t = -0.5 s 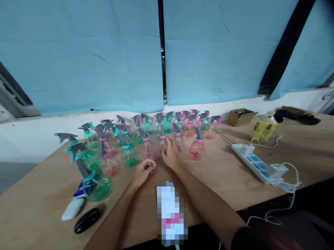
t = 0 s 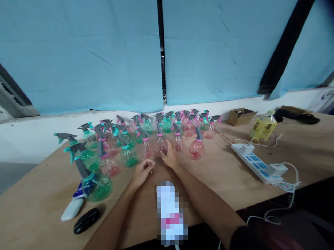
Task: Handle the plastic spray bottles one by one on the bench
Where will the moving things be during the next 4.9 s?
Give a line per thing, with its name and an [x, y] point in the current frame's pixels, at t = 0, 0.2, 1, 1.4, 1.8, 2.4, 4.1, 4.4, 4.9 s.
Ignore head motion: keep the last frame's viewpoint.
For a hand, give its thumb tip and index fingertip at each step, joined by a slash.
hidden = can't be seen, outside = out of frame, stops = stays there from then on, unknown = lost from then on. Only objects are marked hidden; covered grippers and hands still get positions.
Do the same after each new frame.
pink spray bottle with grey trigger head: [178, 142] [178, 142] [177, 141] [173, 150] [167, 162] [166, 163] hidden [175, 148] [175, 145]
right hand: [162, 152]/[166, 140] [165, 150]/[167, 142] [174, 141]/[182, 132] [168, 143]/[171, 136] [160, 156]/[156, 155] [160, 158]/[158, 159] unknown

